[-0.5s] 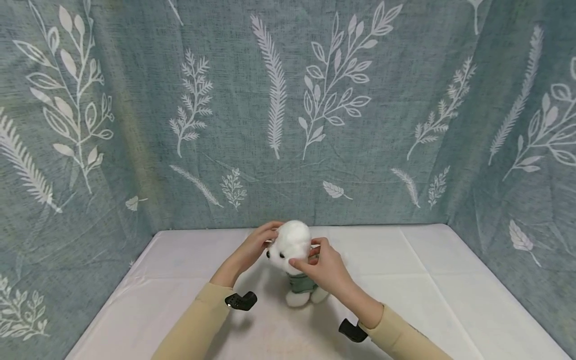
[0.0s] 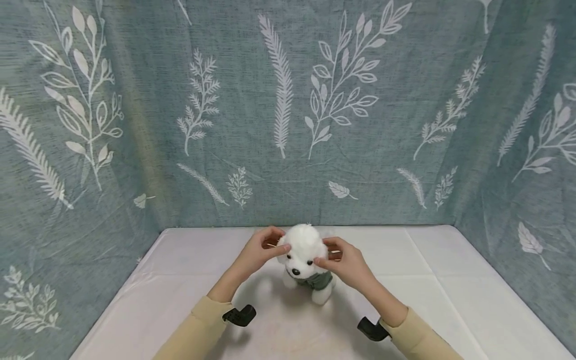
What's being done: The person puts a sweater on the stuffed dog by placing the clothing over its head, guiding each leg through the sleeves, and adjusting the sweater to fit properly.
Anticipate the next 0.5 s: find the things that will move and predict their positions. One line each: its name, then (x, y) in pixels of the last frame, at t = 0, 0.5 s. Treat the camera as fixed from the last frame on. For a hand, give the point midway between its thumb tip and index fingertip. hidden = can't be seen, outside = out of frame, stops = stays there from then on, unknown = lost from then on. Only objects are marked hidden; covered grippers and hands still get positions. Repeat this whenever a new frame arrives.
left hand: (278, 240) (287, 251)
right hand: (306, 247) (319, 250)

